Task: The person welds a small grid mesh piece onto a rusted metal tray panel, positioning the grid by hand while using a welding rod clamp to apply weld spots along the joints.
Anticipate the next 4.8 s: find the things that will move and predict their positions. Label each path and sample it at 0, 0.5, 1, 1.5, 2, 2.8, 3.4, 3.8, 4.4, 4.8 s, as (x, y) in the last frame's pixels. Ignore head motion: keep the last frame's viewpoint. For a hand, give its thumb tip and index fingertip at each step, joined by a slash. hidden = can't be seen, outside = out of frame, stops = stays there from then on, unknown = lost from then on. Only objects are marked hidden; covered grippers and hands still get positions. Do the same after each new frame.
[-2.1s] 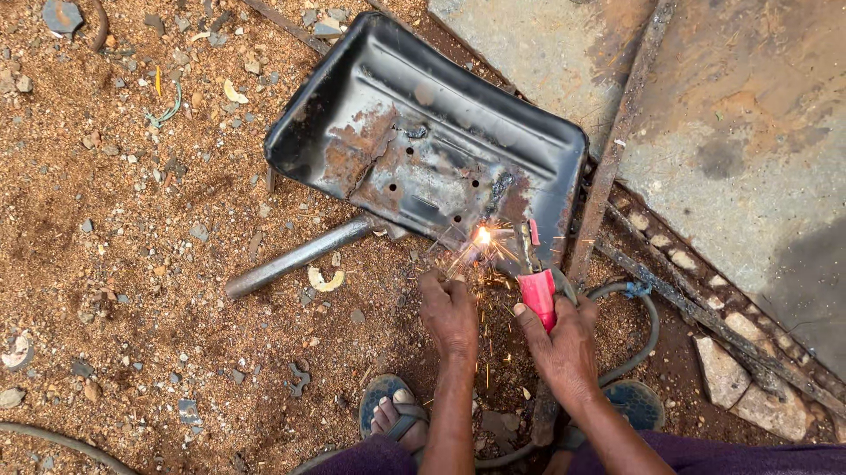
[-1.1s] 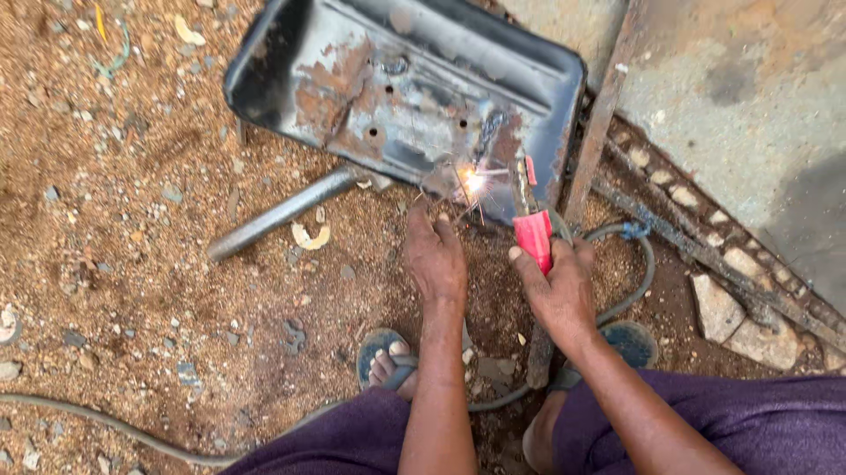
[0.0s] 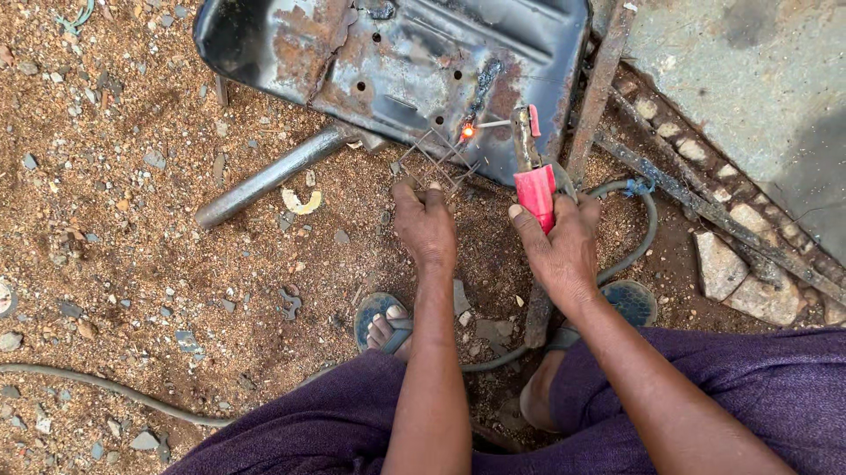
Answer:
small wire mesh piece: (436, 161) (436, 161) (433, 160) (435, 159) (437, 157) (421, 146) (361, 187) (358, 181) (358, 176) (367, 174)
left hand: (433, 188)/(416, 180) (435, 188)/(418, 180) (434, 188)/(419, 182) (434, 185)/(419, 176) (440, 185)/(421, 176) (426, 180)/(415, 171) (369, 205)/(354, 205) (371, 204)/(356, 204) (372, 201)/(364, 203) (376, 199)/(363, 202)
right hand: (516, 210)/(546, 205) (509, 217)/(536, 208) (507, 216)/(535, 206) (512, 209)/(538, 202) (510, 213)/(538, 203) (516, 201)/(539, 200) (514, 204)/(541, 188) (510, 210)/(536, 185) stops

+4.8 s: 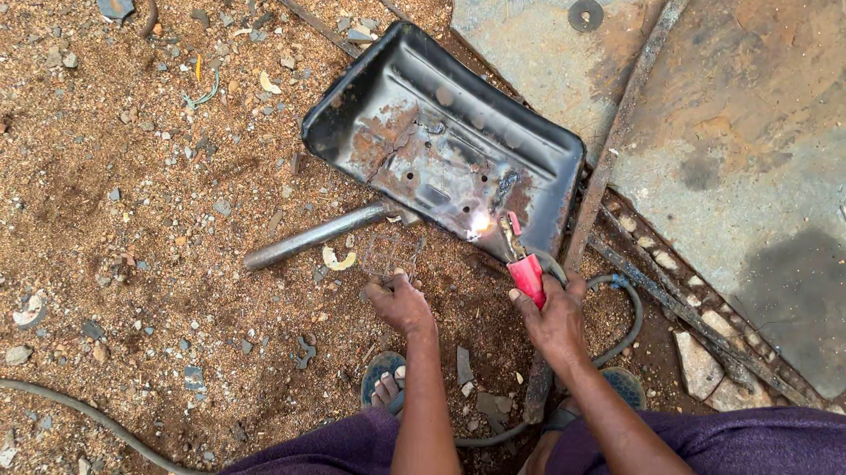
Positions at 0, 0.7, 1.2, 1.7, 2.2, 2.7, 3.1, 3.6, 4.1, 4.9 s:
red welding electrode holder: (524, 264) (540, 258) (530, 270) (518, 278) (512, 276) (513, 276) (517, 275) (511, 277) stops
small wire mesh piece: (393, 251) (428, 249) (444, 237) stops
left hand: (397, 274)/(385, 274) (434, 275)/(425, 268) (443, 264)/(434, 254) (438, 270)/(428, 257) (433, 269)/(430, 254) (436, 263)/(434, 258) (442, 268)/(430, 259) (425, 260)/(436, 266) (441, 269)/(427, 254) (435, 268)/(430, 268)
right hand: (513, 292)/(536, 277) (525, 288)/(541, 285) (517, 301)/(538, 291) (508, 309)/(527, 297) (504, 304)/(528, 292) (506, 305)/(527, 292) (508, 304)/(526, 293) (503, 305)/(523, 295) stops

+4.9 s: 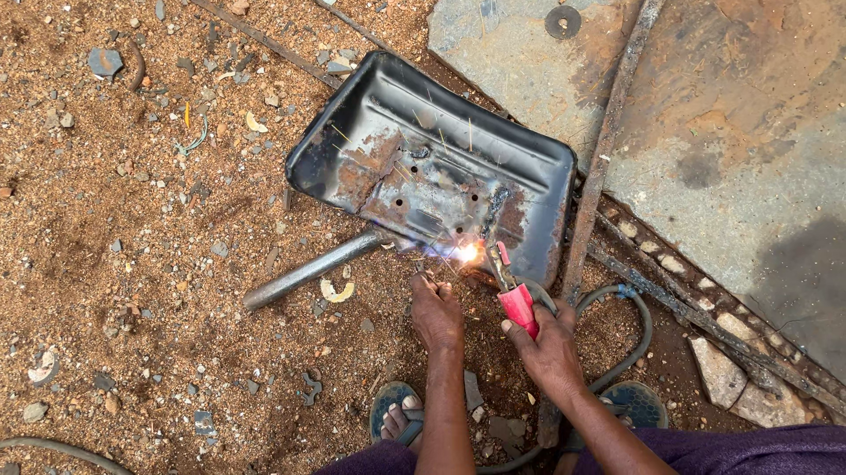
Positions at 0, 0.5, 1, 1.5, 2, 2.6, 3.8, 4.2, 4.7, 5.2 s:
red welding electrode holder: (514, 294) (533, 284) (523, 293) (513, 298) (514, 298) (513, 299) (519, 299) (517, 302) (517, 302) (534, 292)
small wire mesh piece: (439, 257) (418, 270) (439, 265) stops
left hand: (438, 287)/(433, 288) (429, 290)/(414, 290) (441, 293)/(431, 288) (442, 290)/(431, 290) (444, 291)/(433, 286) (441, 292)/(429, 284) (447, 295)/(434, 289) (436, 289)/(431, 298) (446, 294)/(436, 286) (453, 294)/(438, 292)
right hand: (506, 324)/(526, 310) (522, 316)/(536, 312) (512, 327)/(530, 317) (504, 328)/(524, 313) (505, 328)/(529, 313) (505, 328)/(526, 316) (511, 332)/(530, 320) (508, 333)/(529, 319) (510, 332)/(531, 318) (520, 327)/(536, 316)

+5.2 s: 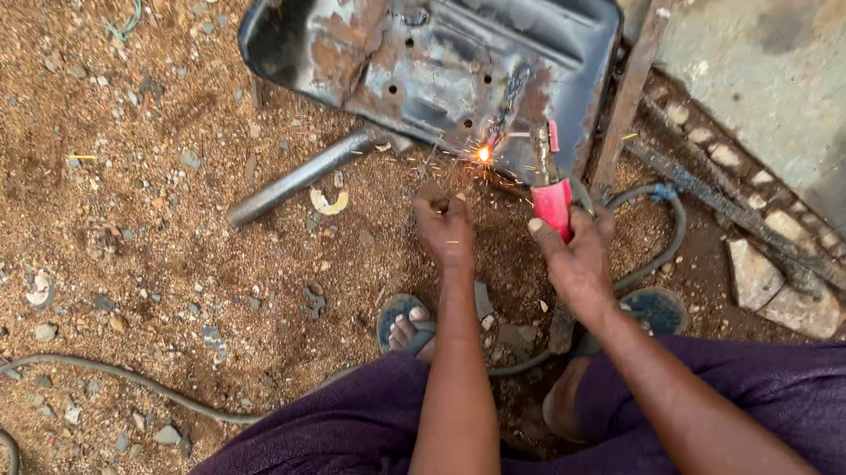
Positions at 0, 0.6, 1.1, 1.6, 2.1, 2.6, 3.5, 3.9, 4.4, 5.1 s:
red welding electrode holder: (551, 191) (533, 203) (530, 203) (551, 184) (539, 195) (527, 205) (524, 205) (539, 192) (522, 204) (522, 203)
small wire mesh piece: (446, 168) (446, 171) (442, 171) (407, 171) (431, 176) (440, 168) (443, 162) (442, 156) (441, 160) (441, 167)
left hand: (459, 197)/(442, 195) (457, 199)/(441, 196) (459, 197)/(442, 195) (425, 198)/(408, 197) (440, 205)/(426, 201) (445, 200)/(430, 194) stops
right hand: (534, 230)/(552, 217) (522, 239)/(543, 229) (520, 237)/(543, 221) (534, 216)/(545, 212) (525, 231)/(540, 229) (517, 241)/(541, 233) (515, 236)/(535, 229) (526, 227)/(539, 218) (513, 238)/(530, 225) (512, 239)/(530, 223)

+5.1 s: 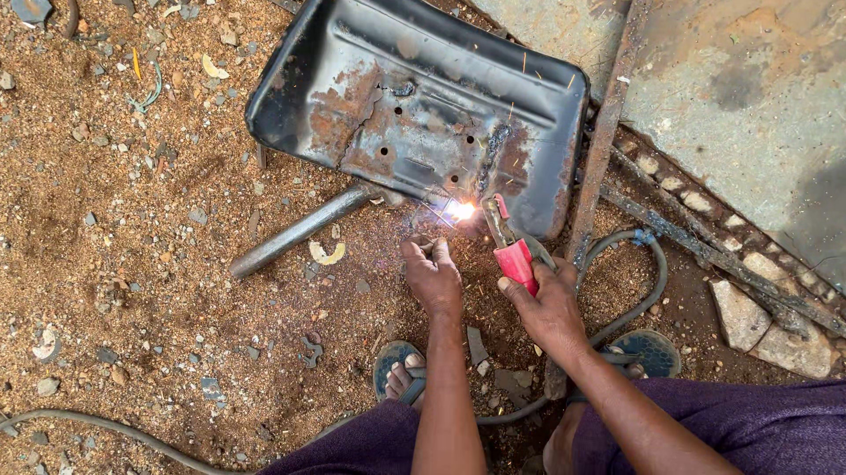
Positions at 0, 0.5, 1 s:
red welding electrode holder: (512, 249) (511, 249) (527, 236)
small wire mesh piece: (435, 216) (407, 217) (435, 221)
left hand: (439, 241)/(429, 240) (413, 240)/(404, 243) (438, 251)/(425, 247)
right hand: (504, 284)/(521, 268) (504, 278)/(523, 274) (516, 271)/(531, 264)

